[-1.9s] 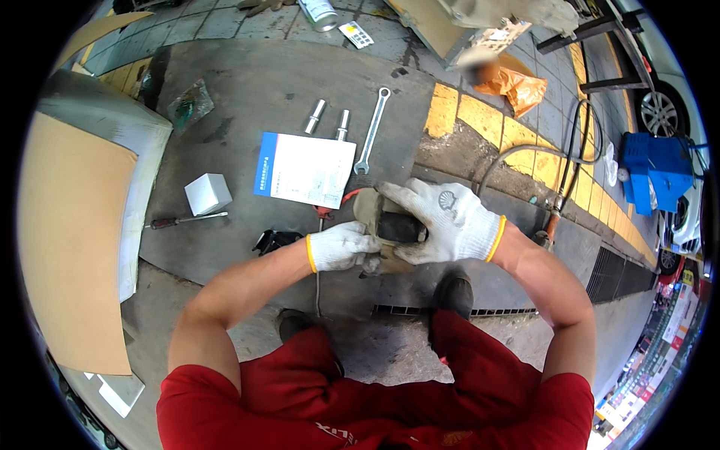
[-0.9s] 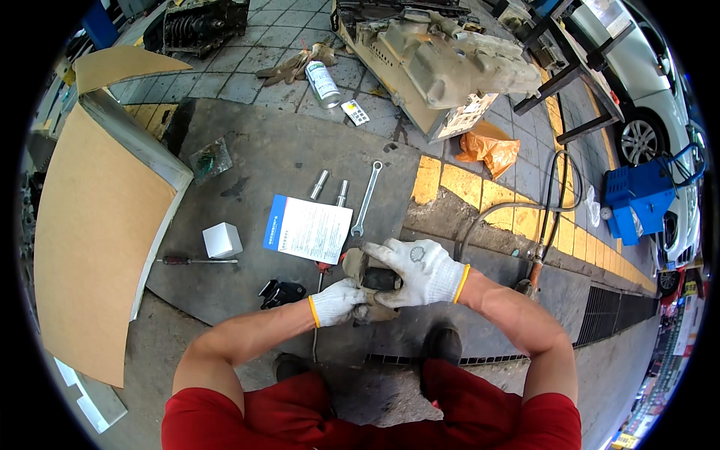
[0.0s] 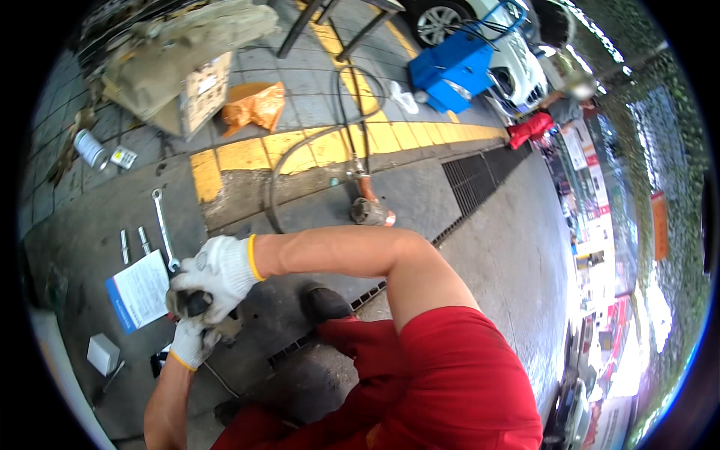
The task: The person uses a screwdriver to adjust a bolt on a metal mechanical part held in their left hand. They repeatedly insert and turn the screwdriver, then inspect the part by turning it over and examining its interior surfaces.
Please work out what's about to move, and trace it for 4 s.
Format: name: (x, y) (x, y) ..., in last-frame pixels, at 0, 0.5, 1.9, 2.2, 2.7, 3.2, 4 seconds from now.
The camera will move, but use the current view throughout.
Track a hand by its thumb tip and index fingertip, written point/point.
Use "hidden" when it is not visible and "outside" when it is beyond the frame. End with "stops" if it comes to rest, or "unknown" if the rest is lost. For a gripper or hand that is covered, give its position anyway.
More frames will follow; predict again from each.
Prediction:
dirty metal engine mount bracket with rubber block: (202, 310) (193, 304) (204, 296) (207, 297) (205, 300) (208, 302) (218, 296)
left hand: (209, 314)/(210, 301) (197, 306)/(201, 299) (204, 306)/(210, 293) (206, 302)/(205, 283) (210, 309)/(214, 290) (210, 309)/(218, 290) (218, 300)/(225, 294)
right hand: (213, 322)/(182, 289) (205, 323)/(185, 276) (211, 310)/(191, 262) (213, 309)/(195, 259) (213, 310)/(189, 262) (216, 310)/(191, 267) (223, 305)/(189, 263)

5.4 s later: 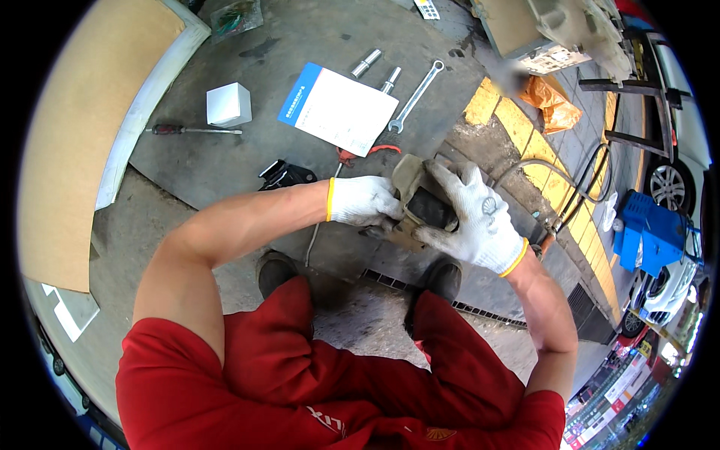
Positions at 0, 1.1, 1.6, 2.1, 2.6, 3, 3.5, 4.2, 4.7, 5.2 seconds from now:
dirty metal engine mount bracket with rubber block: (416, 207) (396, 207) (407, 187) (413, 179) (410, 178) (407, 185) (405, 192) (374, 218) (383, 211) (383, 213)
left hand: (401, 217)/(396, 221) (387, 206)/(395, 209) (401, 187)/(415, 181) (406, 180)/(413, 182) (406, 179)/(416, 176) (400, 182)/(413, 178) (396, 195)/(410, 190) (371, 211)/(376, 209) (380, 200)/(386, 202) (382, 204)/(383, 206)
right hand: (424, 233)/(438, 165) (419, 243)/(417, 221) (424, 200)/(429, 157) (431, 186)/(434, 143) (430, 187)/(436, 142) (428, 198)/(431, 149) (424, 217)/(430, 165) (400, 231)/(396, 191) (409, 207)/(404, 184) (412, 208)/(405, 188)

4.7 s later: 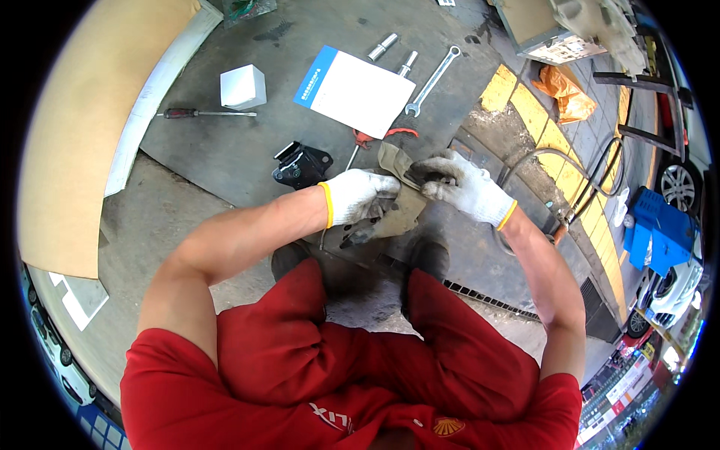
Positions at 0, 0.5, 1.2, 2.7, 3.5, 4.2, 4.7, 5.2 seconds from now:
dirty metal engine mount bracket with rubber block: (399, 195) (399, 197) (395, 198) (394, 189) (396, 184) stops
small metal nut: hidden hidden hidden hidden hidden hidden (481, 171) (442, 131)
left hand: (396, 183)/(402, 185) (399, 187)/(399, 189) (394, 186)/(387, 190) (392, 187)/(398, 183) (389, 165)/(391, 168) stops
right hand: (426, 191)/(420, 168) (428, 192)/(422, 172) (423, 191)/(419, 175) (419, 190)/(414, 167) (419, 165)/(413, 153) (422, 167)/(415, 158) (484, 158)/(486, 145) (443, 138)/(438, 125)

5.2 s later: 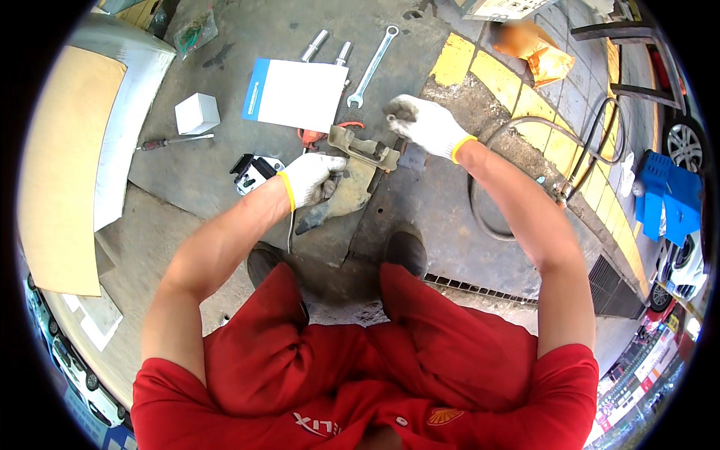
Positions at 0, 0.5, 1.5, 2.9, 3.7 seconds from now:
small metal nut: (391, 117) hidden hidden hidden (369, 130)
left hand: (345, 158)/(343, 163) (345, 162)/(347, 166) (346, 160)/(341, 166) (351, 158)/(353, 166) (355, 109)/(357, 104)
right hand: (395, 124)/(391, 112) (383, 176)/(376, 142) (379, 155)/(382, 147) (376, 149)/(378, 145) (378, 175)/(381, 144)

